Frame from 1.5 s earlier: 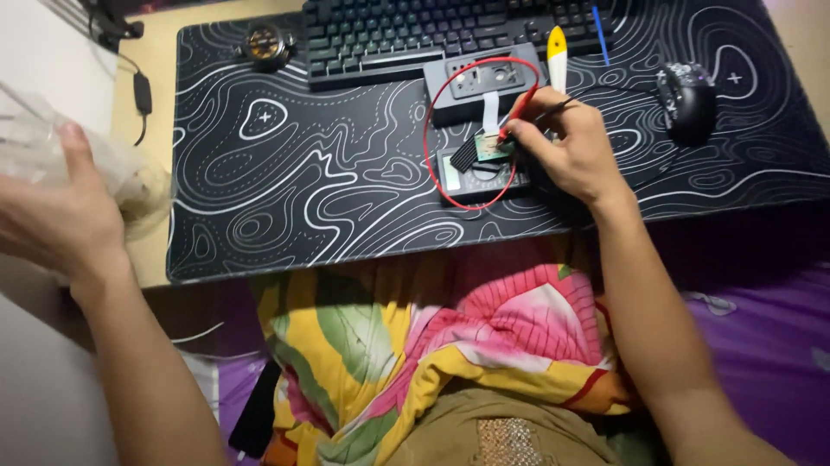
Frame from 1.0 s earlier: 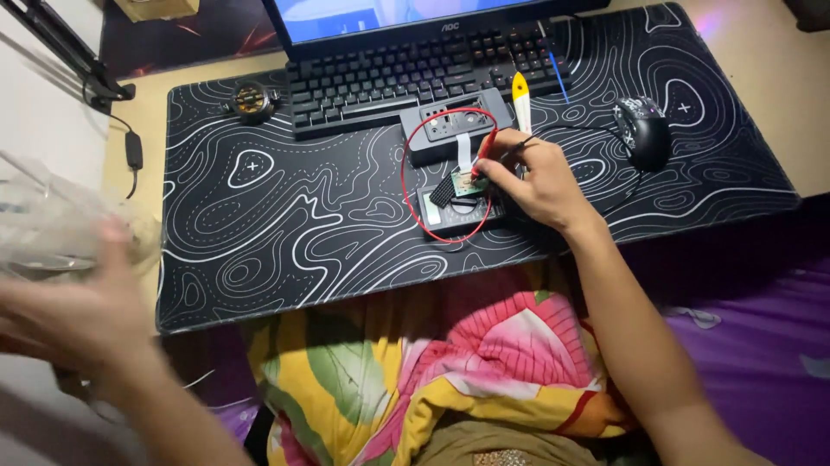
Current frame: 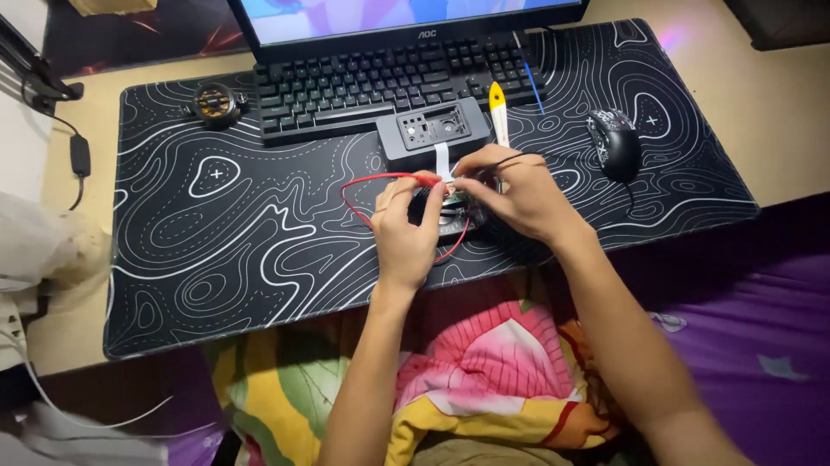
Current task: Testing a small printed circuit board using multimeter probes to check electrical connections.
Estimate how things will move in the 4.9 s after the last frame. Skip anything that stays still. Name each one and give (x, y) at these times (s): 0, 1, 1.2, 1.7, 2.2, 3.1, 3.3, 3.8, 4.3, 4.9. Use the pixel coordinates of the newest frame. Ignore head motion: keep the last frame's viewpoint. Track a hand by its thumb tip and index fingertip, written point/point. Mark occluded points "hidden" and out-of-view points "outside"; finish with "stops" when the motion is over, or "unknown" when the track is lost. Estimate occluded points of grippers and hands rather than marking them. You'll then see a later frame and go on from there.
red multimeter probe: (427, 180) (421, 208) stops
black multimeter probe: (482, 171) (502, 178) (497, 178) (503, 177) (503, 177) (502, 177) (502, 178) (506, 178) (518, 155) (550, 148)
left hand: (442, 186)/(440, 186) (447, 200)/(444, 194) stops
right hand: (456, 181)/(453, 171) (470, 190)/(471, 178) (470, 190)/(472, 178) (470, 187)/(472, 179) (471, 187)/(472, 178) (469, 189)/(470, 178) (469, 188)/(468, 179) (472, 185)/(474, 177) (511, 145)/(492, 162) (536, 136)/(521, 149)

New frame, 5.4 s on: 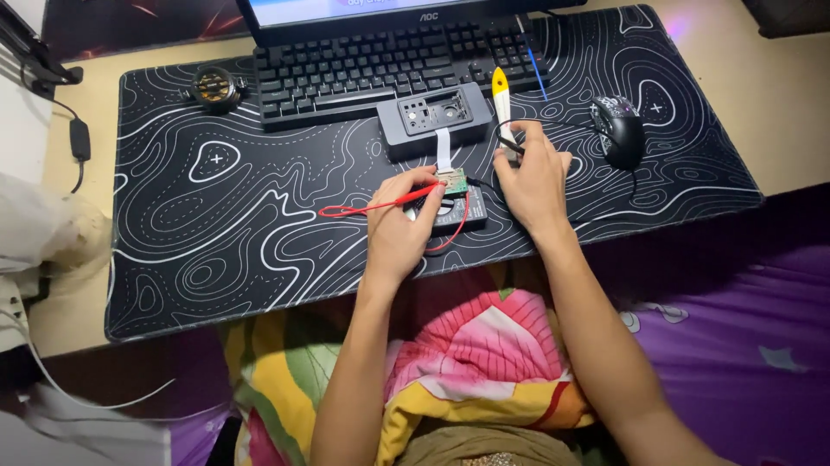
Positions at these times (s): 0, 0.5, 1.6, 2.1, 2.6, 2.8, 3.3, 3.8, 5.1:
black multimeter probe: (512, 146) (508, 150) (530, 147) (507, 161) stops
right hand: (498, 153)/(511, 130) (495, 156)/(504, 131) (521, 142)/(493, 151) (478, 171)/(478, 166) (478, 173)/(476, 167) stops

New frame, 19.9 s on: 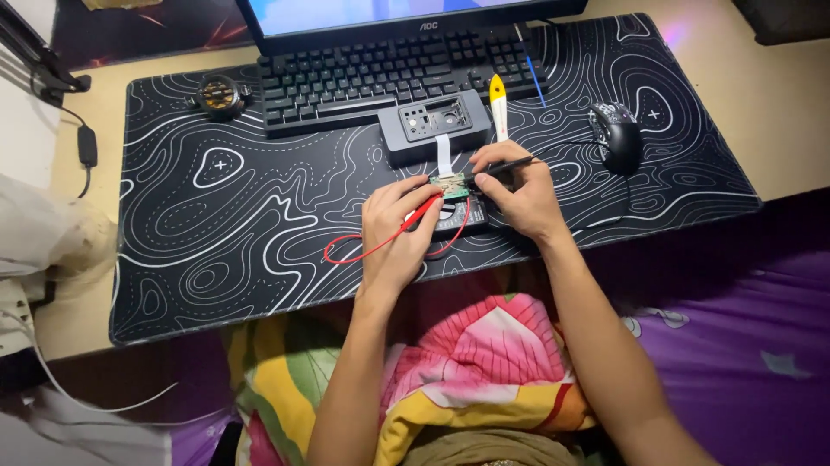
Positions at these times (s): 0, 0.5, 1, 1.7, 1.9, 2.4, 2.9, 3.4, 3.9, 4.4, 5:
black multimeter probe: (502, 167) (506, 165) (517, 157) (480, 76) (476, 92) (500, 118) (505, 180) stops
right hand: (473, 176)/(472, 171) (477, 175)/(478, 170) (488, 156)/(482, 155) (478, 68)/(467, 76) (469, 85)/(462, 90) (479, 104)/(464, 110) (475, 169)/(469, 179) (481, 167)/(472, 176) stops

